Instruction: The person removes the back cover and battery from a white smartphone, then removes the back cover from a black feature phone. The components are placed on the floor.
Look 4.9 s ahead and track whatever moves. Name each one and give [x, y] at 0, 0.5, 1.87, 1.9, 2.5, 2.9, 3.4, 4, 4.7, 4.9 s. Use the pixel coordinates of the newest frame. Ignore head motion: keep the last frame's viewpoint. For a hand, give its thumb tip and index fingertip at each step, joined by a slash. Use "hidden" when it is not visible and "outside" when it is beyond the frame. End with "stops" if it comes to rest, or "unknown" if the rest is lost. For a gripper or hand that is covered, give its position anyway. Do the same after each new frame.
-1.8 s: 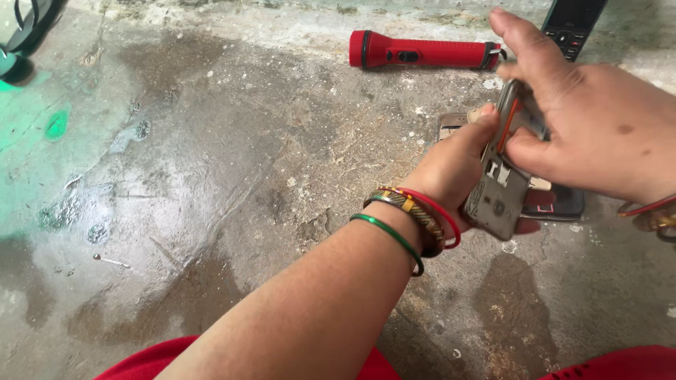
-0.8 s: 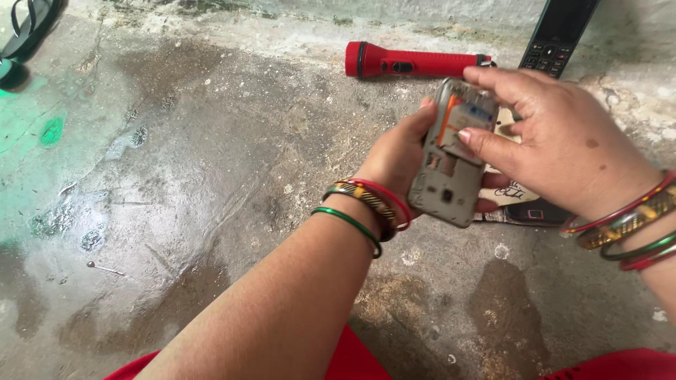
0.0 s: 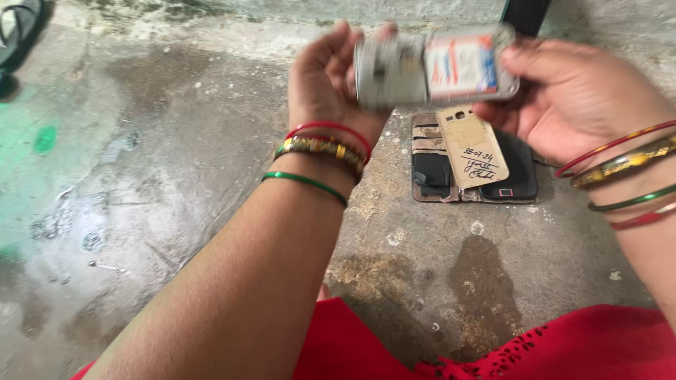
white smartphone: [435, 68] [417, 71] [436, 106] [437, 106] [402, 98] [400, 105] [397, 130] [410, 124] [404, 113] [407, 115]
orange and white phone battery: [461, 65] [435, 89] [436, 131] [437, 132] [408, 116] [401, 124] [397, 145] [407, 145] [404, 128] [407, 130]
left hand: [341, 27]/[367, 27] [342, 49]/[432, 28] [396, 69]/[460, 93] [395, 69]/[459, 93] [358, 74]/[423, 77] [355, 84]/[415, 84] [354, 113]/[414, 107] [363, 103]/[418, 105] [368, 89]/[417, 98] [370, 90]/[416, 102]
right hand: [512, 51]/[492, 53] [468, 117]/[475, 68] [431, 185]/[460, 95] [432, 185]/[460, 100] [419, 172]/[408, 88] [419, 148]/[414, 91] [439, 118]/[431, 91] [427, 129]/[424, 106] [424, 154]/[414, 121] [430, 153]/[420, 125]

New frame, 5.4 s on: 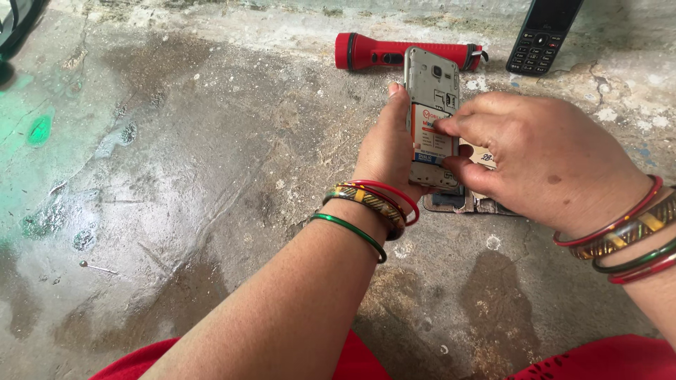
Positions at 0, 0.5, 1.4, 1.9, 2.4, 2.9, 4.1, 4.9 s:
white smartphone: [433, 118] [436, 119] [435, 119] [436, 126] [437, 106] [428, 96] [439, 97] [456, 110]
orange and white phone battery: [433, 135] [436, 136] [436, 137] [437, 143] [436, 125] [424, 129] [443, 120] [459, 102]
left hand: [394, 86]/[442, 104] [397, 86]/[448, 102] [394, 89]/[447, 104] [393, 94]/[442, 109] [394, 75]/[441, 91] [388, 74]/[428, 99] [391, 71]/[452, 84] [407, 75]/[455, 91]
right hand: [454, 167]/[445, 130] [465, 160]/[441, 113] [448, 172]/[437, 119] [455, 166]/[439, 125] [452, 162]/[446, 112] [442, 173]/[429, 103] [455, 159]/[438, 88] [471, 116]/[452, 63]

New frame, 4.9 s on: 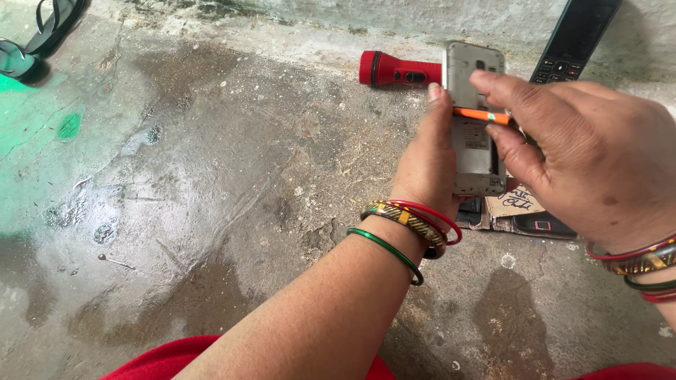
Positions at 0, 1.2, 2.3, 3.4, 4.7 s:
white smartphone: [476, 125] [451, 121] [457, 165] [466, 171] [481, 169]
orange and white phone battery: [484, 116] [556, 142] [523, 176] [522, 178] [538, 179]
left hand: [432, 89]/[476, 107] [420, 97]/[467, 99] [425, 138]/[460, 144] [447, 184]/[436, 146] [462, 144]/[448, 132]
right hand: [494, 130]/[479, 80] [564, 122]/[557, 118] [534, 176]/[536, 154] [516, 193]/[515, 154] [544, 196]/[538, 161]

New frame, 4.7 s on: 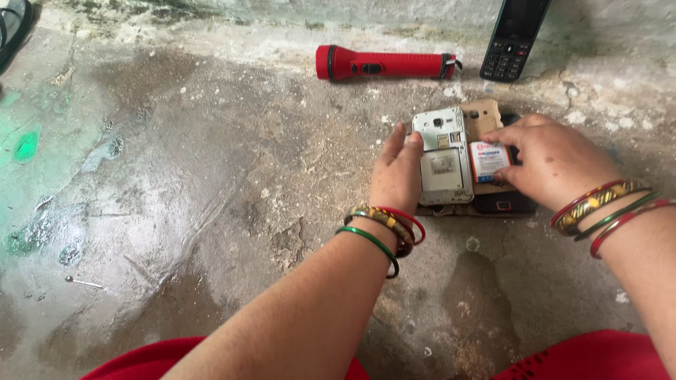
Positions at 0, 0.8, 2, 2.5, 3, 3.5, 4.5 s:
left hand: [416, 133]/[404, 123] [415, 153]/[391, 120] [425, 180]/[401, 111] [389, 172]/[361, 119] [390, 185]/[362, 137] [359, 165]/[333, 131] [408, 149]/[401, 144]
right hand: [498, 177]/[490, 143] [491, 189]/[487, 131] [492, 188]/[493, 126] [534, 185]/[538, 118] [544, 234]/[545, 169] [577, 202]/[576, 142] [499, 137]/[497, 114]

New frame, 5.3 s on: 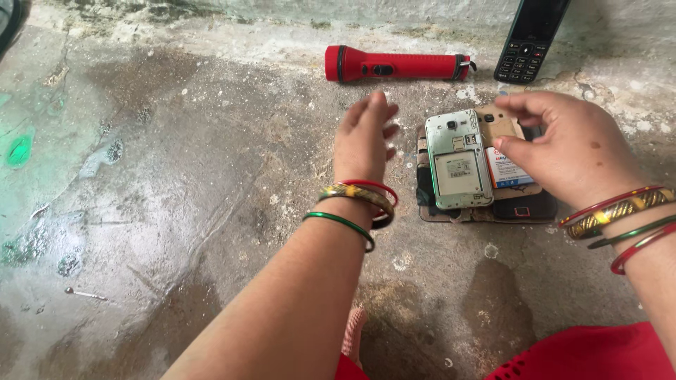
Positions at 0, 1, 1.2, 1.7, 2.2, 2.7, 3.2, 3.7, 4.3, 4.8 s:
black feature phone: [531, 36] [523, 5] [473, 28] [386, 108] [411, 117] [411, 114] [416, 113] [426, 119] [433, 127] [432, 139]
left hand: [378, 97]/[380, 98] [390, 95]/[387, 87] [395, 92]/[382, 76] [401, 81]/[379, 86] [421, 93]/[408, 86] [426, 95]/[405, 81] [442, 103]/[402, 79] [446, 94]/[423, 77] [452, 107]/[430, 87] [380, 87]/[442, 121]
right hand: [498, 147]/[502, 108] [520, 23]/[536, 9] [473, 51]/[479, 37] [423, 150]/[410, 122] [437, 140]/[418, 111] [447, 133]/[434, 114] [454, 133]/[438, 112] [458, 141]/[433, 104] [461, 149]/[438, 117] [443, 171]/[427, 119]

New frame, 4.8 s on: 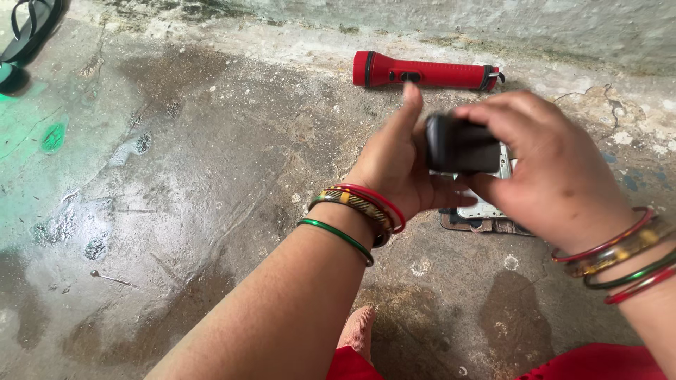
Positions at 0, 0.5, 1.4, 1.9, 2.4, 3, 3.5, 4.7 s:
left hand: [409, 89]/[469, 125] [456, 121]/[469, 117] [487, 155]/[448, 100] [488, 167]/[445, 105] [490, 168]/[451, 100] [480, 176]/[460, 105] [485, 178]/[457, 63] [481, 188]/[454, 79]
right hand: [467, 175]/[455, 123] [475, 157]/[474, 98] [492, 128]/[475, 102] [487, 153]/[483, 85] [481, 159]/[465, 74] [486, 167]/[458, 79] [486, 164]/[474, 74] [480, 164]/[471, 69]

